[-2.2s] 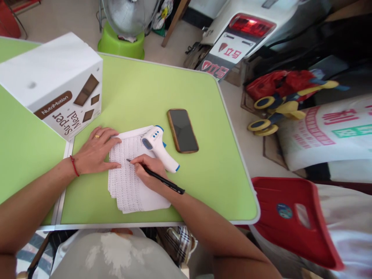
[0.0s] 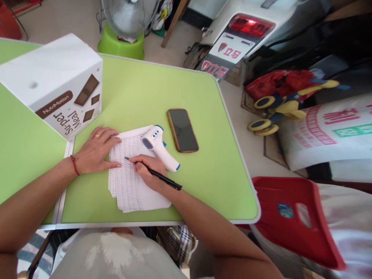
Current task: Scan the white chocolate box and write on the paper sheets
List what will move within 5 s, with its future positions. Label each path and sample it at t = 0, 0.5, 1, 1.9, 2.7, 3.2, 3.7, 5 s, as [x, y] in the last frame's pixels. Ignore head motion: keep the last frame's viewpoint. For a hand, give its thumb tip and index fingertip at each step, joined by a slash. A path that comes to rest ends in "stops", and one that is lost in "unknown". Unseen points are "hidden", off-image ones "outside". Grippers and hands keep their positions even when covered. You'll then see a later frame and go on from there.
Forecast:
white chocolate box: [60, 87] [60, 87] [60, 87] [60, 87] [60, 87] [60, 87] hidden [121, 115]
black pen: [154, 173] [154, 173] [155, 174] [155, 173] [153, 176] [134, 169] stops
white and blue handheld scanner: [160, 149] [160, 149] [160, 149] [160, 149] [160, 149] [160, 149] [157, 145] [140, 163]
left hand: [122, 165]/[121, 144] [122, 166]/[120, 144] [122, 166]/[121, 144] [122, 166]/[121, 143] [122, 166]/[120, 144] [113, 154]/[118, 142] unknown
right hand: [138, 163]/[128, 165] [139, 163]/[129, 163] [139, 164]/[129, 164] [141, 162]/[130, 161] [140, 162]/[130, 159] [140, 160]/[128, 153] [157, 153]/[159, 142] [134, 179]/[129, 171]

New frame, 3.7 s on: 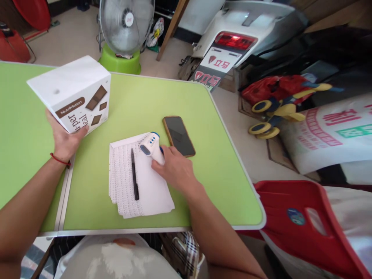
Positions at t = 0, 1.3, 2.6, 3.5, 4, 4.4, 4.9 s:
white chocolate box: hidden [121, 125] [123, 125] [125, 126] [113, 116] [83, 97] [83, 103]
white and blue handheld scanner: [156, 152] [139, 168] [139, 170] [139, 171] [145, 157] [151, 150] [158, 153]
right hand: [156, 159]/[159, 149] [134, 184]/[129, 177] [135, 186]/[131, 179] [135, 188]/[132, 180] [140, 175]/[139, 164] [148, 157]/[152, 147] [134, 169]/[135, 157]

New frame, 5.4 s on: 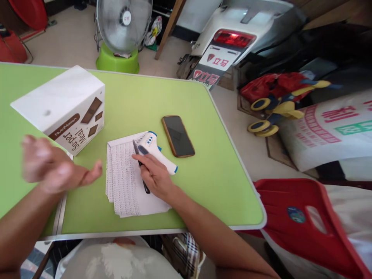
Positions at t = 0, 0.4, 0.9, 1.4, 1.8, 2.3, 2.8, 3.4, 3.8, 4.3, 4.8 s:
black pen: [141, 167] [148, 176] [145, 176] [147, 177] [147, 176] [149, 175] [150, 176] [150, 174] [151, 174] [151, 177] [150, 179]
left hand: [99, 157]/[85, 138] [123, 168]/[119, 146] [121, 169]/[119, 151] stops
right hand: [144, 166]/[132, 157] [133, 173]/[136, 168] [133, 166]/[124, 165] [134, 168]/[125, 168] [134, 166]/[125, 167] [136, 165]/[127, 166] [136, 167]/[128, 167] [137, 164]/[128, 164] [137, 165]/[129, 165] [135, 168]/[129, 166] [133, 168]/[129, 166]

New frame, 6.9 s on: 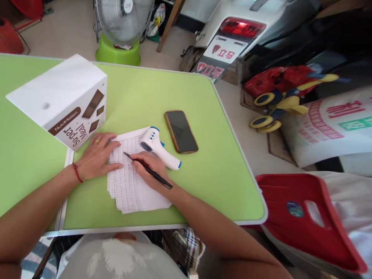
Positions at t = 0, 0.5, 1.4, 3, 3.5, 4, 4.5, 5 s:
white chocolate box: [66, 102] [66, 102] [66, 102] [68, 103] [98, 115] [120, 124] stops
black pen: [148, 170] [149, 171] [151, 171] [151, 199] stops
white and blue handheld scanner: [160, 150] [160, 150] [160, 150] [155, 144] [159, 145] [142, 169] stops
left hand: [122, 165]/[120, 147] [121, 165]/[119, 146] [121, 165]/[118, 147] [79, 121]/[10, 83] unknown
right hand: [134, 162]/[128, 159] [135, 163]/[129, 161] [137, 162]/[131, 160] [153, 151]/[159, 135] [150, 160]/[155, 146] [138, 182]/[137, 177] [137, 183]/[135, 181] [138, 182]/[137, 182]

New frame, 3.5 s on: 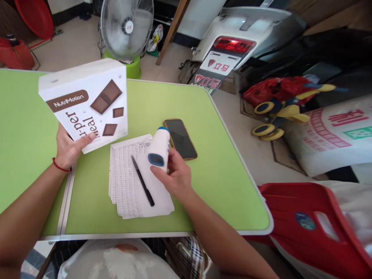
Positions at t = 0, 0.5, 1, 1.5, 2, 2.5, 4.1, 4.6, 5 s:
white chocolate box: [102, 123] [123, 131] [124, 131] [124, 131] [124, 131] [124, 131] [70, 108] stops
black pen: [142, 181] [142, 181] [142, 181] [142, 181] [142, 181] [142, 181] [145, 178] [154, 181] [149, 179]
white and blue handheld scanner: [160, 151] [143, 174] [142, 175] [143, 175] [142, 175] [142, 175] [160, 156] stops
right hand: [151, 165]/[155, 152] [139, 186]/[139, 182] [138, 187]/[137, 186] [139, 186]/[138, 187] [138, 186]/[138, 187] [139, 187]/[135, 184] [143, 168]/[133, 162] [136, 172]/[135, 168] [133, 168]/[129, 165]

